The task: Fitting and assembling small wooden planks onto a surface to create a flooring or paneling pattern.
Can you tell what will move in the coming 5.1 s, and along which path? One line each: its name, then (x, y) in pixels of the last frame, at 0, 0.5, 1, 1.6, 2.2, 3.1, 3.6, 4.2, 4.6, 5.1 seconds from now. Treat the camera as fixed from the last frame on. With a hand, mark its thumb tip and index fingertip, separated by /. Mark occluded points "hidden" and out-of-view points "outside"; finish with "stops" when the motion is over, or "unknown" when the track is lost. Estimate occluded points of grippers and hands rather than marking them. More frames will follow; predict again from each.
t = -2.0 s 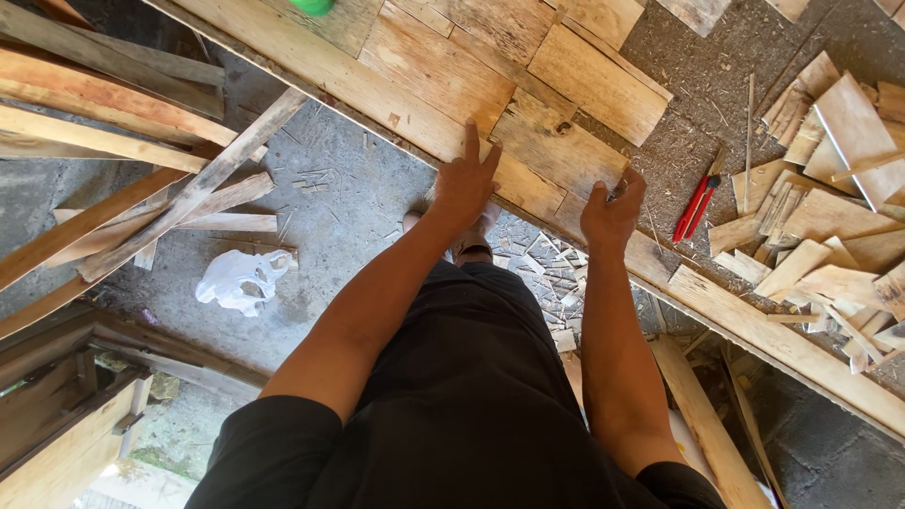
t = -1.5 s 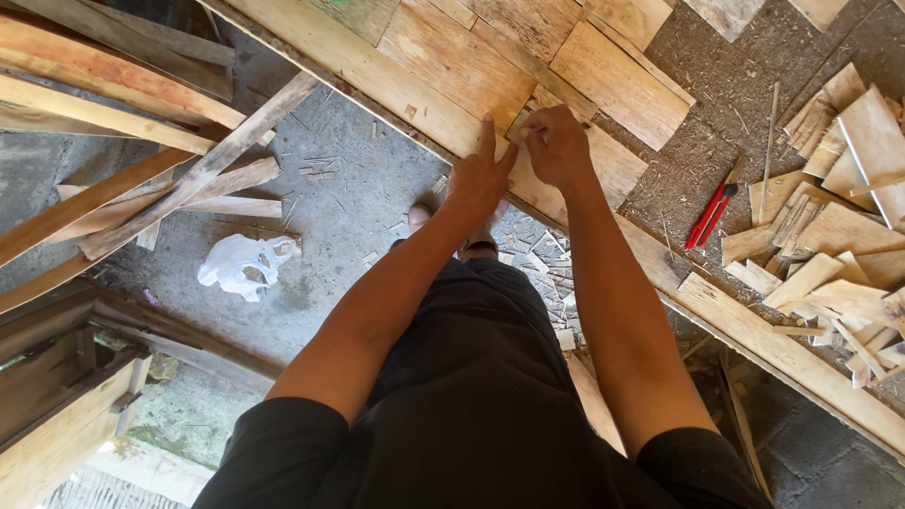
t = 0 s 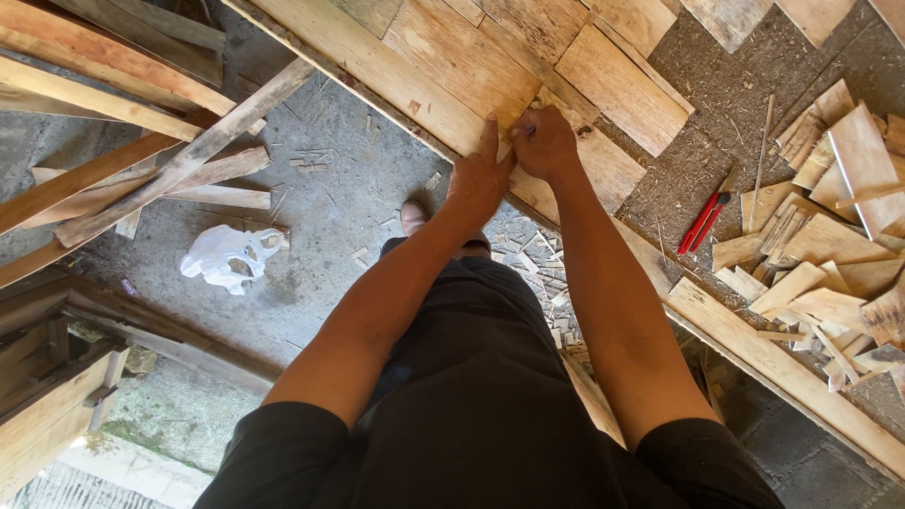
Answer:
strip of brown paper tape: hidden hidden hidden hidden hidden hidden hidden hidden (481, 150) (510, 156)
left hand: (507, 184)/(514, 136) (504, 177)/(512, 139) (499, 175)/(511, 142) (504, 177)/(511, 137) (503, 180)/(512, 141) (510, 188)/(518, 141) (487, 160)/(500, 117) (476, 159)/(493, 105) (470, 107)/(458, 70) (499, 117)/(484, 64)
right hand: (513, 133)/(519, 135) (507, 136)/(518, 137) (510, 139)/(522, 136) (510, 137)/(524, 134) (511, 135)/(532, 129) (516, 118)/(538, 133) (511, 127)/(545, 126) (523, 142)/(539, 121) (557, 156)/(547, 159) (524, 164)/(527, 155)

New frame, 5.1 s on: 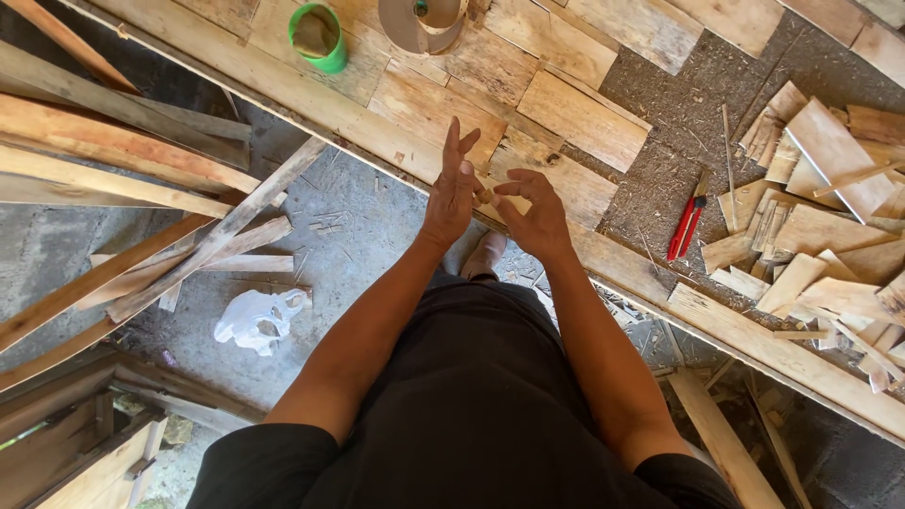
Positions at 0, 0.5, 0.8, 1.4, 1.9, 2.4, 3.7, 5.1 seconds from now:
strip of brown paper tape: (482, 194) (483, 211) (492, 213) (526, 140) (526, 132) (523, 127) stops
left hand: (465, 160)/(451, 118) (480, 162)/(475, 139) (489, 168)/(488, 156) (531, 194)/(523, 166) (558, 185)/(546, 148) (561, 183)/(544, 146) (549, 173)/(545, 151) (546, 176)/(544, 149)
right hand: (498, 200)/(499, 192) (487, 218)/(490, 217) (500, 226)/(503, 222) (550, 133)/(555, 131) (538, 113)/(541, 115) (533, 117)/(537, 121) (533, 121)/(535, 119) (520, 119)/(544, 101)

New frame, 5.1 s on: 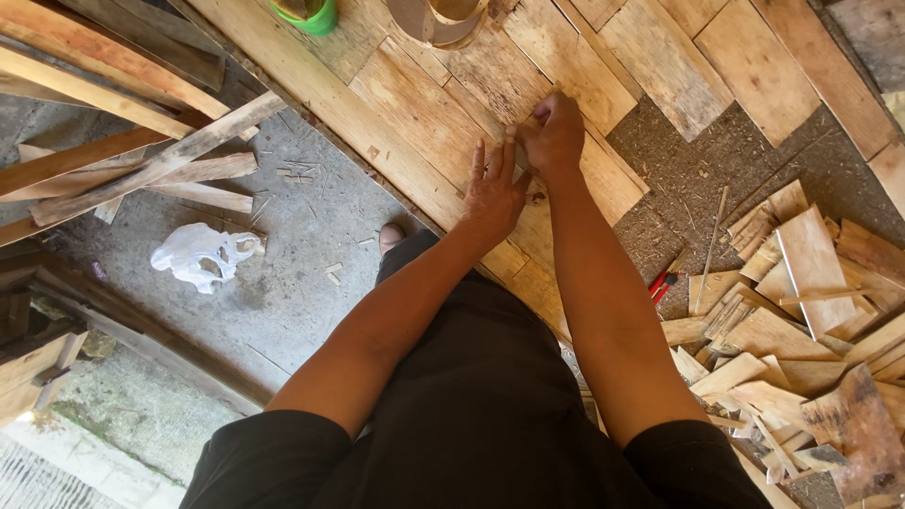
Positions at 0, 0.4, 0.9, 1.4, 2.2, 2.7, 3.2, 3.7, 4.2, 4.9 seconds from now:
left hand: (522, 193)/(527, 165) (520, 199)/(527, 166) (524, 199)/(526, 164) (522, 201)/(528, 164) (533, 209)/(523, 165) (443, 267)/(437, 258) (365, 278)/(355, 284) (365, 289)/(352, 290) (368, 300)/(354, 308) (398, 292)/(384, 305)
right hand: (508, 128)/(537, 115) (523, 114)/(542, 117) (504, 132)/(541, 108) (515, 116)/(542, 112) (513, 124)/(532, 108) (559, 158)/(567, 154) (532, 317)/(529, 309) (479, 374)/(466, 373) (508, 381)/(504, 368) (500, 394)/(505, 372)

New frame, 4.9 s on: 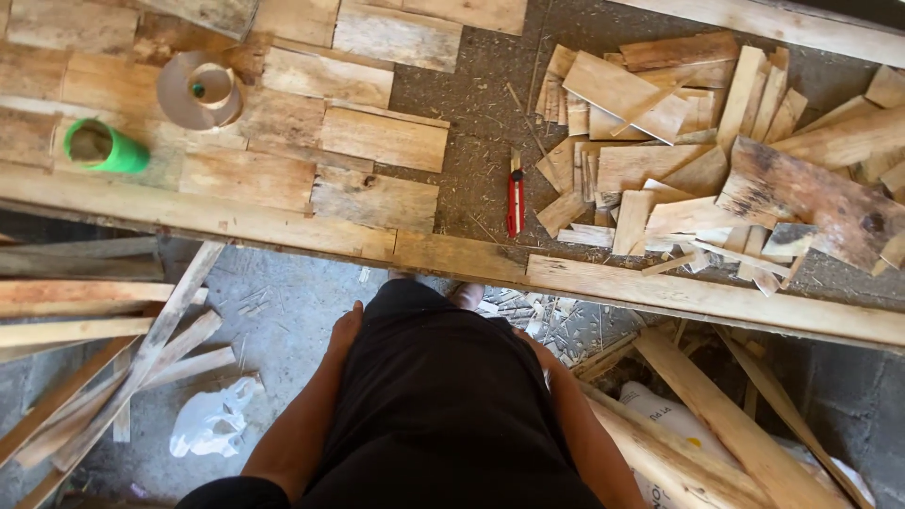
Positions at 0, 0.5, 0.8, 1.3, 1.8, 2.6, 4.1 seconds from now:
left hand: (358, 300)/(359, 321) (381, 274)/(370, 280) (382, 274)/(372, 270) (384, 262)/(373, 264) (422, 264)/(404, 266) (435, 264)/(420, 264) (436, 261)/(421, 266)
right hand: (513, 344)/(510, 325) (489, 292)/(488, 290) (501, 257)/(510, 248) (552, 226)/(579, 195) (573, 192)/(584, 156) (583, 188)/(604, 137) (580, 171)/(581, 139)

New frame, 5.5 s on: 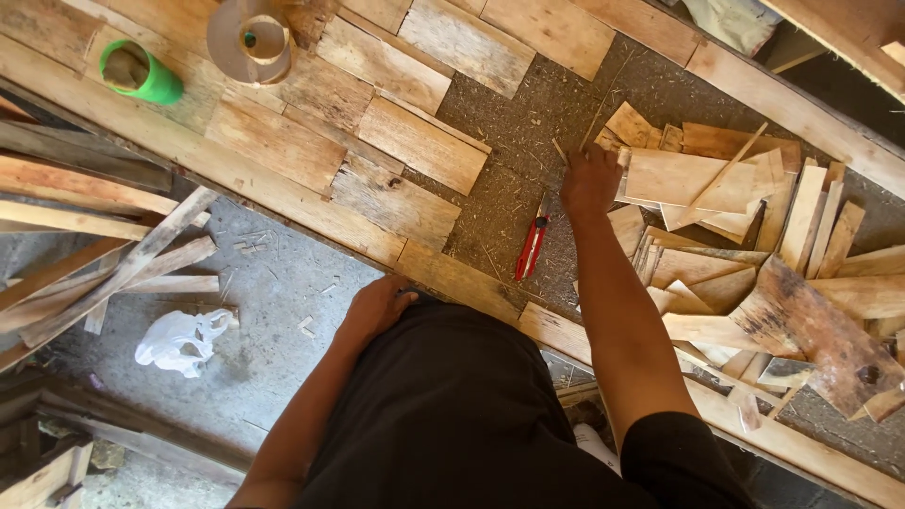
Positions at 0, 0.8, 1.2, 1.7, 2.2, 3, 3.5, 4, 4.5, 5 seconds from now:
thin wooden stick: (564, 158) (608, 109) (595, 119) (579, 157) (613, 264) (660, 409) hidden hidden hidden hidden
narrow tan wood strip: (725, 170) (725, 170) (725, 170) (725, 170) (764, 141) (704, 436) hidden hidden hidden hidden
wide pale plank: (689, 181) (689, 181) (689, 181) (689, 181) (689, 181) (689, 181) (689, 181) (689, 181) (689, 181) (758, 186)
left hand: (414, 296)/(407, 290) (405, 286)/(398, 277) (406, 285)/(400, 276) (408, 285)/(402, 274) (405, 285)/(399, 274) (437, 272)/(435, 264) (442, 283)/(440, 274) (450, 284)/(447, 274) stops
right hand: (566, 171)/(572, 143) (598, 128)/(611, 115) (592, 128)/(600, 134) (572, 176)/(582, 157) (697, 179)/(723, 189) (676, 400)/(663, 393) (645, 397)/(653, 423) (581, 231)/(601, 209) (615, 215)/(639, 135) (623, 202)/(656, 140)

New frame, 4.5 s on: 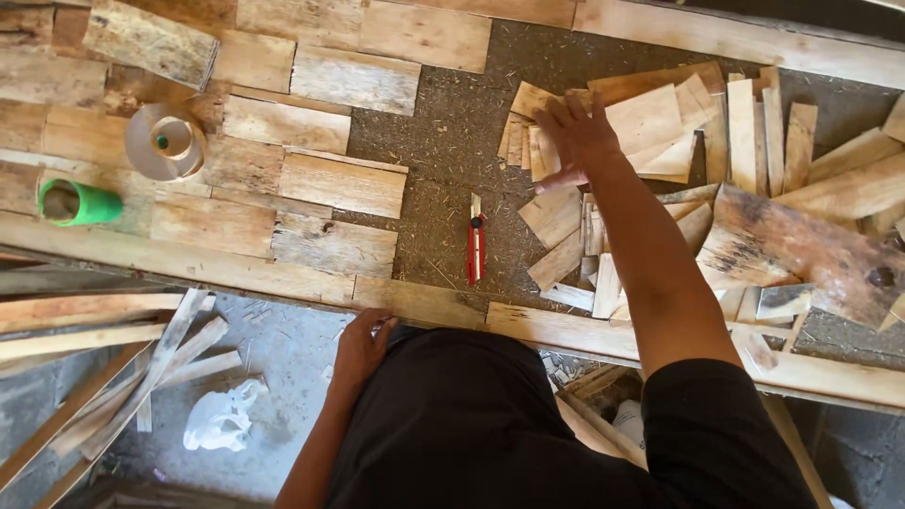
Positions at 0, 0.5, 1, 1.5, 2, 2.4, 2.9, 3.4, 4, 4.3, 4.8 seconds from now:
wide pale plank: (636, 123) (636, 133) (676, 142) (686, 163) stops
large dark-stained plank: (803, 253) (803, 253) (803, 253) (803, 253) (803, 253) (823, 257) (854, 254) stops
reddish-brown plank: (655, 83) (655, 83) (687, 82) (672, 106) stops
short tan wood piece: (552, 215) (552, 215) (552, 215) (552, 215) (552, 215) (552, 215) (552, 215) (566, 225) (609, 229) stops
narrow tan plank: (557, 262) (557, 262) (557, 262) (557, 262) (557, 262) (557, 262) (557, 262) (585, 250) (614, 262) stops
speckled tapered wood piece: (533, 100) (533, 100) (533, 100) (533, 100) (533, 100) (533, 100) (533, 100) (533, 100) (533, 100) (562, 116) (601, 123)
speckled rectangular wood piece: (518, 143) (518, 143) (518, 143) (518, 143) (518, 143) (518, 143) (518, 143) (518, 143) (518, 143) (544, 156) (599, 163)
long pale plank: (661, 277) (661, 277) (661, 277) (661, 277) (661, 277) (708, 281) (765, 274) (754, 271) stops
left hand: (392, 319)/(388, 313) (395, 317)/(390, 311) (396, 321)/(391, 315) (404, 315)/(401, 307) (399, 319)/(396, 312) (399, 326)/(395, 319) (399, 326)/(395, 319) (414, 321)/(410, 313) (421, 325)/(417, 319) (408, 333)/(406, 324) (409, 321)/(405, 315)
right hand: (541, 197)/(539, 110) (548, 180)/(560, 109) (570, 190)/(591, 110) (536, 309)/(553, 262) (542, 299)/(558, 260) (571, 286)/(584, 248) (624, 271)/(637, 239) (528, 260)/(524, 233) (514, 184)/(517, 153) (509, 167)/(510, 122) (572, 177)/(579, 138)

